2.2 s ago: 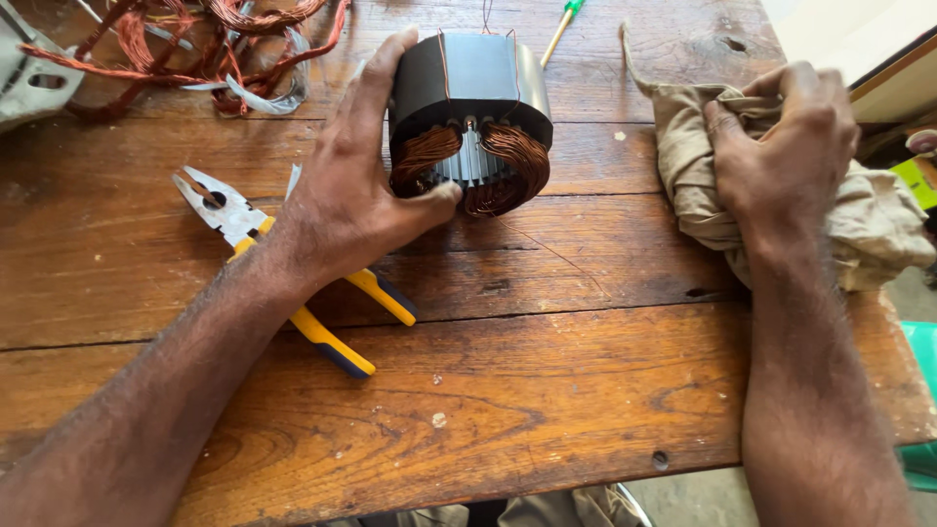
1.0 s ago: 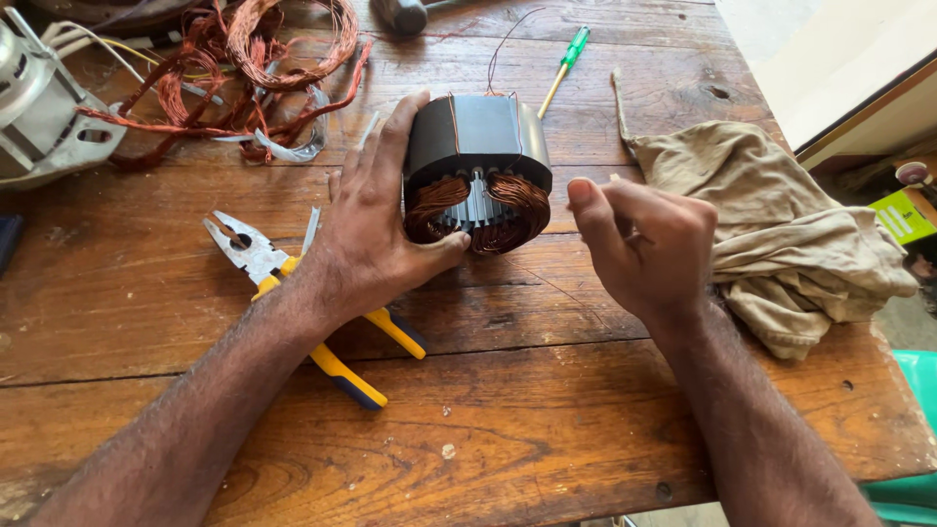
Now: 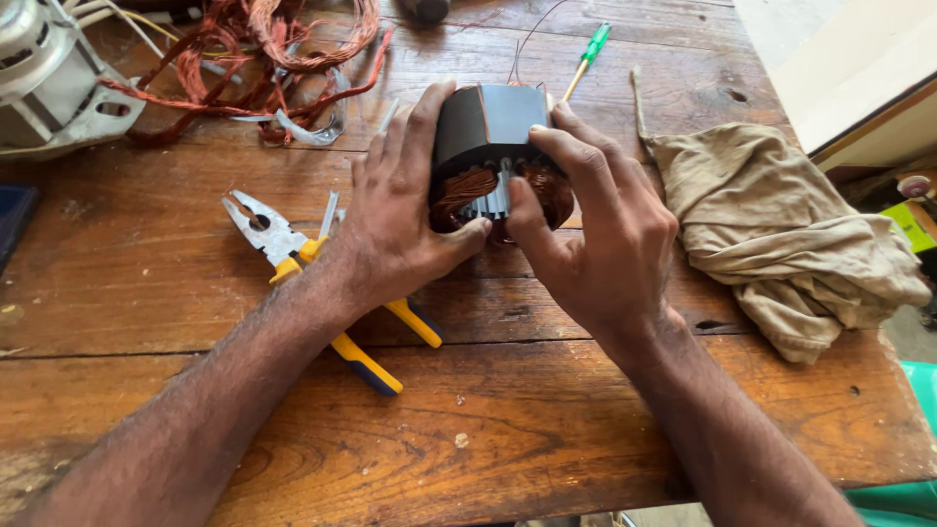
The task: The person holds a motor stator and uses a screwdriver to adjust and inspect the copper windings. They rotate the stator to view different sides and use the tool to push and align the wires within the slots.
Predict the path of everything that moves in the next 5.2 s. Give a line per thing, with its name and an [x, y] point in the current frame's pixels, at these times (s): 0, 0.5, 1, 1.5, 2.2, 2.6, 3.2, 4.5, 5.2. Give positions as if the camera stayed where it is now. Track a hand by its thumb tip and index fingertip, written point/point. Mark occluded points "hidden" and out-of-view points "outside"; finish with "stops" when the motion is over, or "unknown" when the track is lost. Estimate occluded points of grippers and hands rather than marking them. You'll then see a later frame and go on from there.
motor stator with copper windings: [498, 158] [503, 163] [505, 160] [500, 161] [492, 149] [451, 134] [463, 140] [456, 139] [500, 148]
left hand: [480, 224]/[445, 79] [487, 230]/[450, 83] [510, 202]/[462, 177] [498, 200]/[453, 180] [504, 205]/[464, 138] [486, 176]/[456, 123] [493, 178]/[475, 139] [492, 185]/[479, 134] [484, 201]/[412, 91]
right hand: [520, 180]/[546, 129] [531, 194]/[585, 137] [598, 180]/[645, 136] [615, 180]/[650, 142] outside outside outside outside [293, 228]/[301, 196]

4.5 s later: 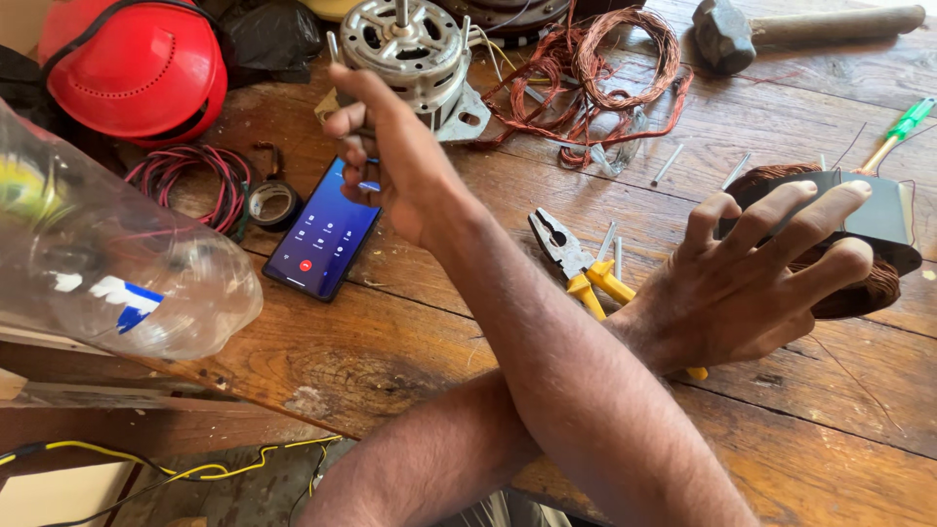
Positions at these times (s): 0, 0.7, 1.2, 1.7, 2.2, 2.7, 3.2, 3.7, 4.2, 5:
motor stator with copper windings: [832, 237] [856, 250] [856, 256] [861, 259] [863, 265] [860, 263] [861, 265] [881, 264] [887, 259] [907, 265]
left hand: [839, 281]/[896, 252] [791, 283]/[754, 169] [771, 325]/[770, 183] [753, 327]/[784, 182] [755, 330]/[789, 184] [753, 325]/[788, 181] [762, 324]/[781, 184] [793, 306]/[768, 185] [790, 298]/[786, 189] [840, 284]/[811, 236]
right hand: [339, 72]/[341, 133] [707, 293]/[726, 272] outside outside outside outside outside [843, 297]/outside [864, 290]/[936, 204] outside/[935, 199]

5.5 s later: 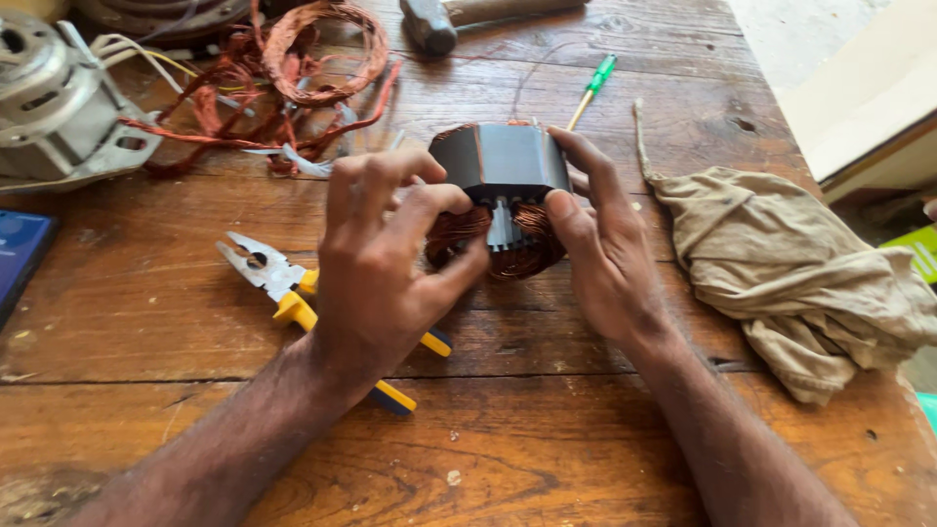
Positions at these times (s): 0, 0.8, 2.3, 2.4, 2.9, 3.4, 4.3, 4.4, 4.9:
motor stator with copper windings: [499, 196] [502, 198] [489, 217] stops
green-handled screwdriver with yellow shaft: [590, 92] [590, 92] [817, 188] [820, 193] [667, 122] [577, 175] [889, 235] [909, 362] [772, 441]
left hand: [484, 237]/[457, 204] [505, 243]/[436, 149] [533, 315]/[462, 149] [528, 307]/[457, 148] [530, 304]/[458, 140] [528, 308]/[460, 145] [526, 308]/[461, 138] [526, 304]/[462, 138] [513, 314]/[461, 135]
right hand: [563, 196]/[561, 132] [667, 176]/[700, 83] [666, 204]/[695, 171] [655, 201]/[682, 190] [520, 193]/[546, 173] [493, 205]/[510, 203] [593, 235]/[654, 216] [629, 269]/[690, 251] [664, 341]/[686, 312]

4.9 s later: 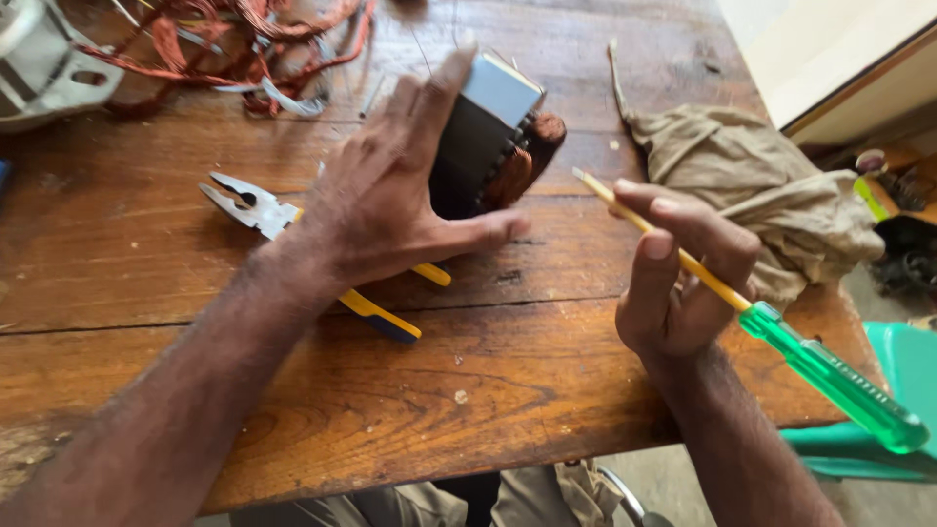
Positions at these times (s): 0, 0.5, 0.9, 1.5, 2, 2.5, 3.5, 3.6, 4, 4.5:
motor stator with copper windings: [489, 135] [523, 97] [526, 85] [536, 72] [543, 70] [539, 72] [540, 74] [542, 74] [533, 77] [542, 76]
green-handled screwdriver with yellow shaft: [747, 310] [751, 294] [682, 280] [659, 253] [753, 90] outside [746, 95] [752, 60] outside outside
left hand: [513, 233]/[467, 48] [539, 167]/[505, 20] [592, 91]/outside [560, 0]/outside outside outside outside outside [552, 14]/outside outside
right hand: [658, 234]/[676, 208] [670, 220]/[679, 204] [611, 211]/[624, 197] [602, 185]/[623, 171] [666, 34]/[652, 61] outside/[617, 19] [649, 67]/[628, 78] [652, 56]/[628, 72] [591, 6]/[596, 30] [837, 5]/[790, 11]

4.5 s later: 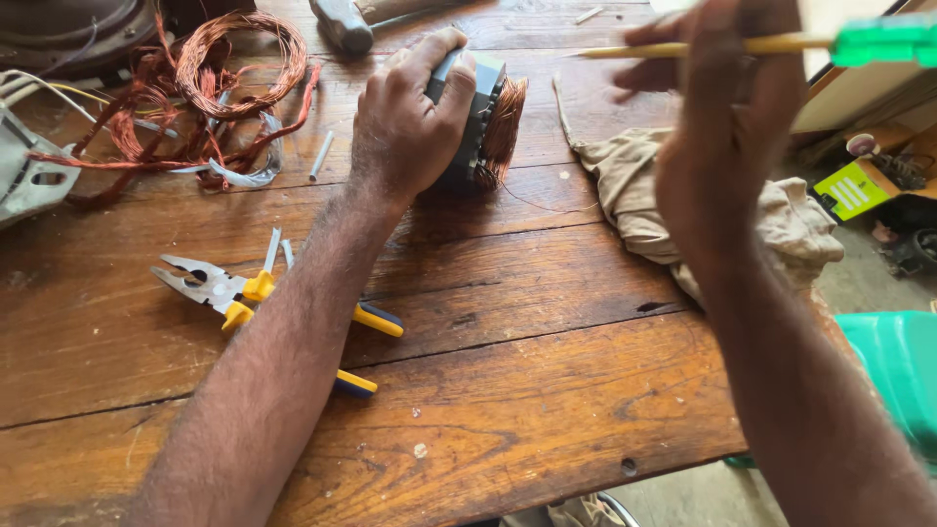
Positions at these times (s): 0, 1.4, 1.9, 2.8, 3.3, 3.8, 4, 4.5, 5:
motor stator with copper windings: [474, 124] [458, 119] [462, 147] [481, 162] stops
green-handled screwdriver with yellow shaft: [813, 44] [614, 118] [614, 115] [584, 142] [572, 161] [574, 160] [573, 159] [806, 94] [697, 218]
left hand: [465, 55]/[461, 29] [519, 165]/[418, 47] [474, 201]/[444, 69] [450, 203]/[470, 148] [486, 216]/[472, 154] [491, 218]/[480, 163] [491, 219]/[477, 169] [496, 213]/[473, 156] [498, 210]/[472, 154]
right hand: [714, 43]/[679, 49] [609, 150]/[629, 110] [608, 151]/[629, 110] [587, 167]/[598, 149] [577, 180]/[589, 173] [576, 180]/[590, 173] [578, 180]/[589, 172] [765, 110]/[746, 102] [619, 191]/[649, 175]

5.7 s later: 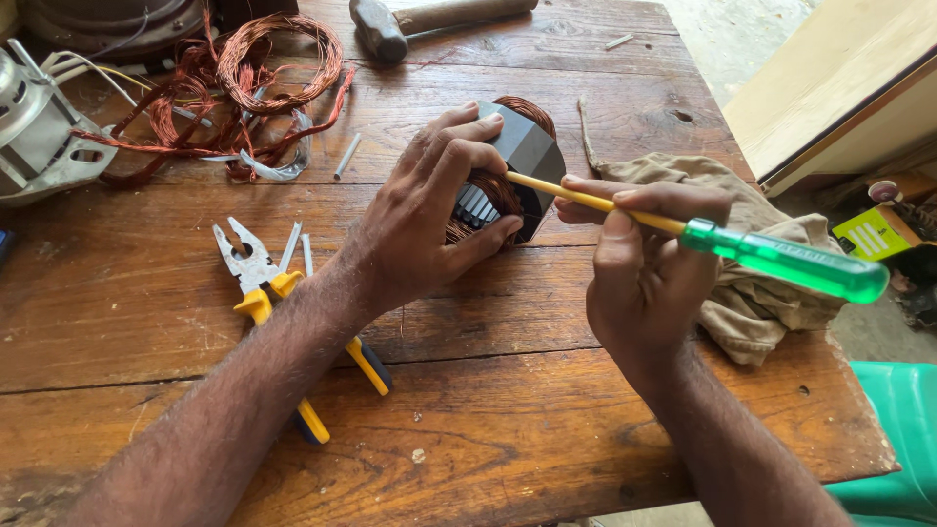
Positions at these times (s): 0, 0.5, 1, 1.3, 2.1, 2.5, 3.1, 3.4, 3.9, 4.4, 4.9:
green-handled screwdriver with yellow shaft: [685, 230] [635, 283] [687, 257] [768, 259] [610, 180] stops
left hand: [515, 226]/[497, 163] [515, 228]/[494, 166] [513, 229]/[489, 160] [520, 231]/[501, 168] [461, 208]/[426, 132] [449, 210]/[433, 138] [443, 209]/[433, 143] [442, 206]/[429, 141] [440, 202]/[429, 143] [434, 199]/[430, 151] [451, 201]/[427, 141]
right hand: [620, 215]/[636, 203] [574, 248]/[603, 233] [614, 224]/[640, 216] [698, 219]/[720, 200] [597, 172]/[623, 129] [511, 229]/[574, 152] [516, 227]/[575, 153] [517, 228]/[573, 154] [516, 230]/[568, 148] [515, 230]/[560, 146] [516, 231]/[559, 147]

